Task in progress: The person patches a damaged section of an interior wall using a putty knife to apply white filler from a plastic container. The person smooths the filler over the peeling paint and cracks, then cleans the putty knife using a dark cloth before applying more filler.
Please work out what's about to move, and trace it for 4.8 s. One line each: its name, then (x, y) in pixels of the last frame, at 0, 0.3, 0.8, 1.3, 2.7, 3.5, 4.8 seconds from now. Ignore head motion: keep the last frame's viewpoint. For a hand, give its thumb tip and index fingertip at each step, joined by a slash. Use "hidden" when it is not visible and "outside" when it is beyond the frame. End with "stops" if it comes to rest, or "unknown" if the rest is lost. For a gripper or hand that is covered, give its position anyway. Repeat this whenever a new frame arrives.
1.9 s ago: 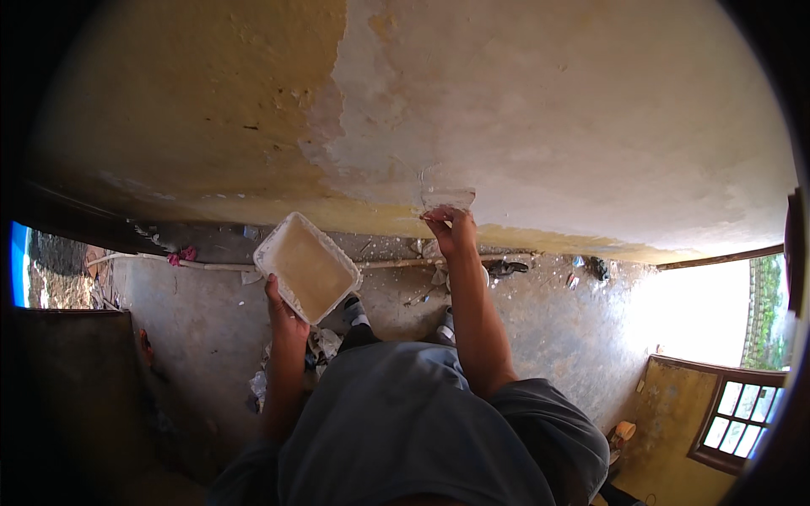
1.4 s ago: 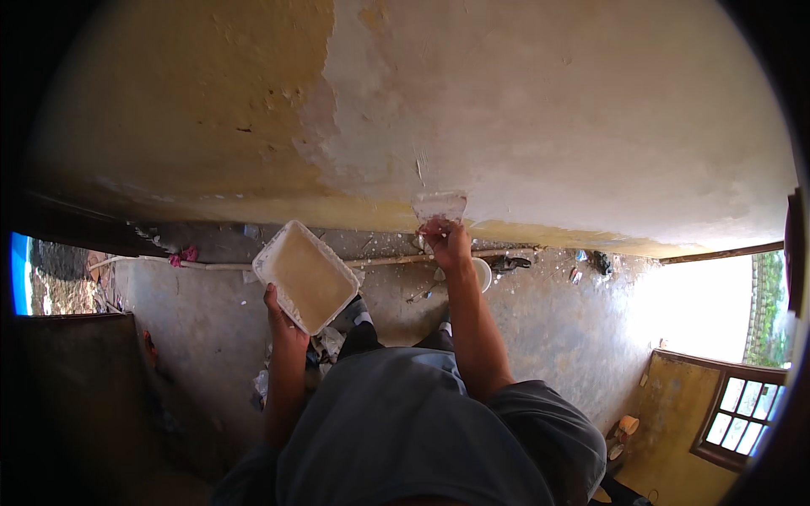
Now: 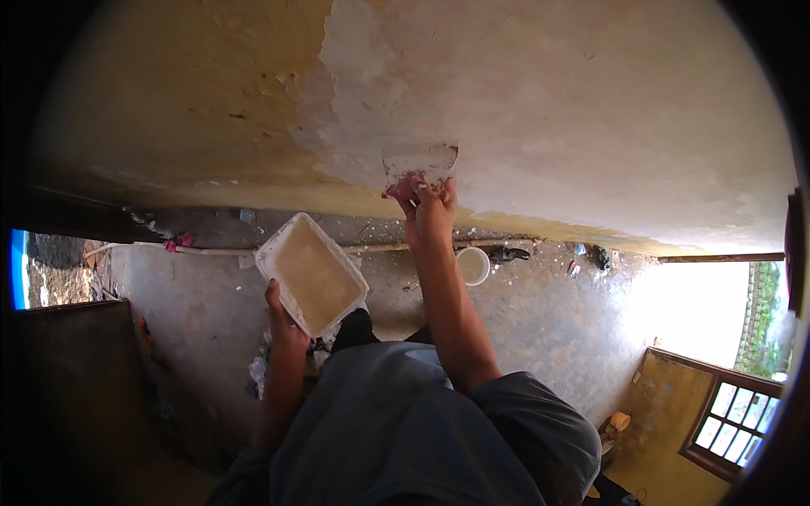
white rectangular plastic filler container: hidden (304, 279) (294, 283) (294, 286) hidden (292, 277) (287, 290)
wide putty knife: (420, 163) (466, 191) (493, 209) (363, 192) (514, 196) (357, 161) (461, 179)
right hand: (418, 183)/(432, 173) (454, 201)/(465, 195) (483, 211)/(492, 208) (367, 207)/(376, 195) (494, 206)/(515, 200) (353, 194)/(361, 169) (447, 193)/(455, 185)

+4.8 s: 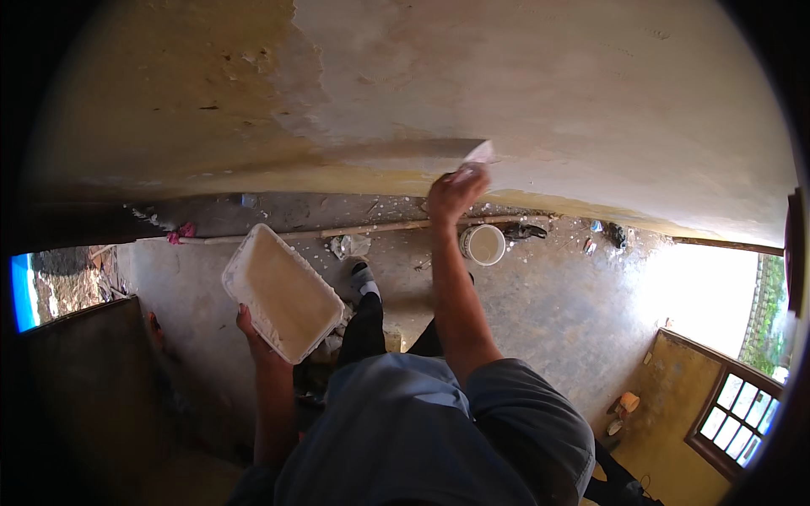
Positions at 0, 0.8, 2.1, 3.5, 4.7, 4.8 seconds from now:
white rectangular plastic filler container: (282, 293) (286, 297) (295, 287) (308, 288) (301, 295) (302, 289)
wide putty knife: (476, 158) (364, 156) (519, 206) (536, 165) (453, 138) (439, 166)
left hand: (239, 306)/(260, 280) (243, 312)/(265, 286) (250, 300)/(274, 276) (260, 301)/(284, 278) (257, 313)/(278, 286) (257, 307)/(280, 278)
right hand: (460, 173)/(469, 164) (349, 180)/(359, 167) (521, 211)/(527, 208) (519, 171)/(539, 166) (432, 159)/(430, 137) (428, 189)/(417, 172)

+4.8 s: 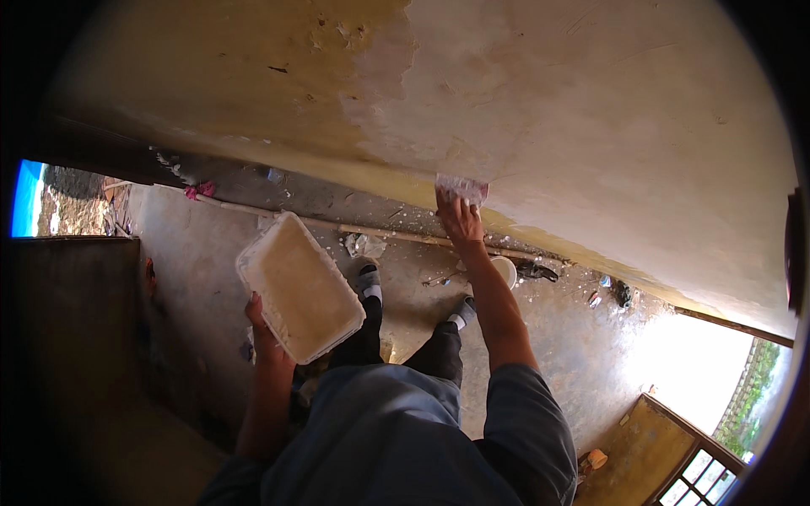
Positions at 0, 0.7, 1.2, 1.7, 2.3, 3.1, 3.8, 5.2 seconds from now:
white rectangular plastic filler container: (300, 287) (316, 286) (323, 289) (313, 282) (312, 286) (308, 296) (414, 274) (447, 257)
wide putty knife: (462, 190) (383, 195) (393, 206) (388, 194) (387, 204) (424, 194) (522, 235) (490, 243)
left hand: (251, 296)/(280, 271) (270, 287)/(296, 272) (276, 289)/(305, 273) (268, 285)/(294, 266) (267, 288)/(292, 273) (264, 299)/(288, 284) (373, 263)/(390, 255) (405, 240)/(417, 233)
right hand: (446, 211)/(439, 191) (399, 217)/(402, 215) (395, 230)/(401, 229) (398, 222)/(404, 222) (386, 224)/(390, 226) (422, 193)/(421, 200) (558, 236)/(552, 242) (523, 239)/(513, 248)

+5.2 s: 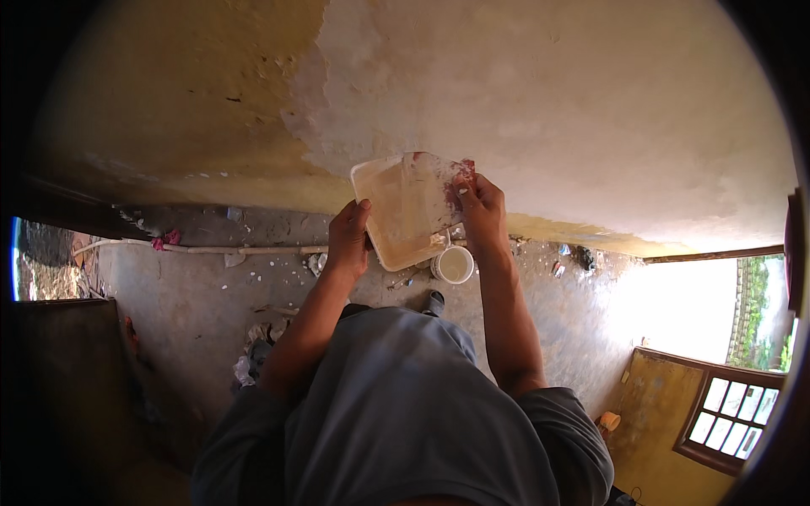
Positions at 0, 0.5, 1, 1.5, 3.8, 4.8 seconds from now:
white rectangular plastic filler container: (402, 213) (323, 213) (320, 222) (316, 228) (311, 238) (311, 246)
wide putty knife: (433, 190) (498, 204) (501, 187) (465, 161) (393, 187) (450, 187)
left hand: (367, 201)/(376, 200) (284, 215)/(298, 204) (281, 222)/(298, 211) (278, 224)/(294, 214) (273, 235)/(290, 225) (276, 243)/(292, 234)
right hand: (457, 181)/(452, 191) (501, 211)/(501, 212) (495, 188)/(501, 188) (461, 163)/(473, 161) (417, 192)/(413, 189) (434, 196)/(454, 189)

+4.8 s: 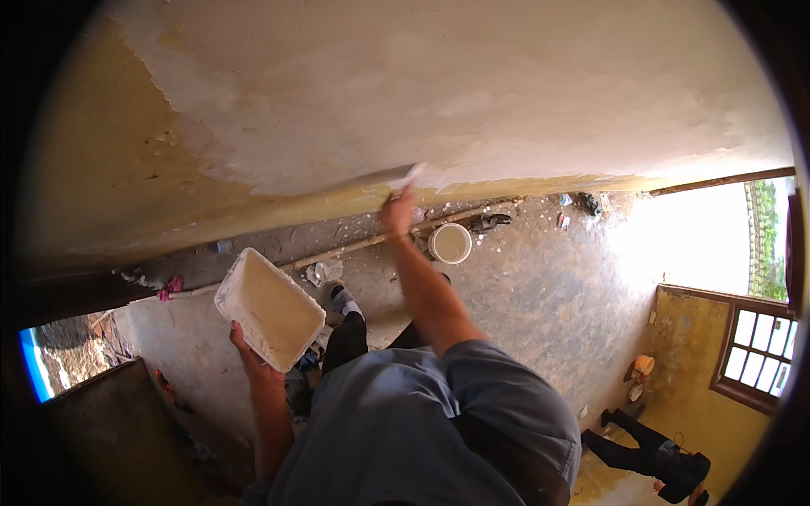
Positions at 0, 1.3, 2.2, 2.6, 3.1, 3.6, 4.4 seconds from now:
white rectangular plastic filler container: (270, 309) (285, 310) (380, 299) (440, 300) (436, 264) (442, 261) (461, 278)
wide putty knife: (410, 178) (364, 113) (564, 338) (568, 295) (497, 271) (489, 260) (505, 252)
left hand: (233, 324)/(250, 301) (243, 329)/(266, 296) (351, 303)/(360, 292) (416, 313)/(419, 307) (419, 275)/(419, 269) (427, 267)/(426, 261) (450, 282)/(450, 288)
right hand: (395, 193)/(415, 179) (333, 140)/(369, 112) (571, 336)/(575, 332) (574, 271)/(569, 279) (481, 249)/(482, 253) (488, 233)/(494, 220) (500, 226)/(496, 226)

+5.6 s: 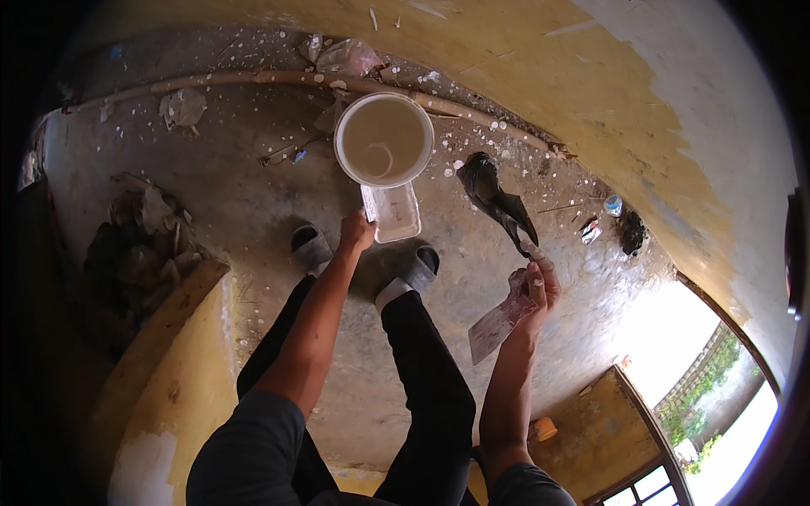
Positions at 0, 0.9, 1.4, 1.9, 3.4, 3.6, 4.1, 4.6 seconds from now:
wide putty knife: (497, 324) (404, 425) (404, 324) (380, 393) (402, 316) (407, 324) (423, 332) (415, 334)
dark cloth: (494, 199) (386, 282) (394, 270) (361, 263) (387, 254) (389, 255) (401, 261) (397, 264)
left hand: (378, 221)/(369, 213) (380, 272)/(383, 267) (384, 289)/(391, 294) (353, 266)/(366, 263) (392, 265)/(402, 266) (393, 266)/(401, 267) (391, 271)/(404, 272) (391, 280)/(400, 280)
right hand: (536, 267)/(531, 248) (414, 366)/(405, 348) (427, 273)/(418, 260) (397, 329)/(386, 321) (424, 266)/(414, 258) (433, 273)/(422, 263) (445, 285)/(436, 277) (436, 285)/(426, 276)

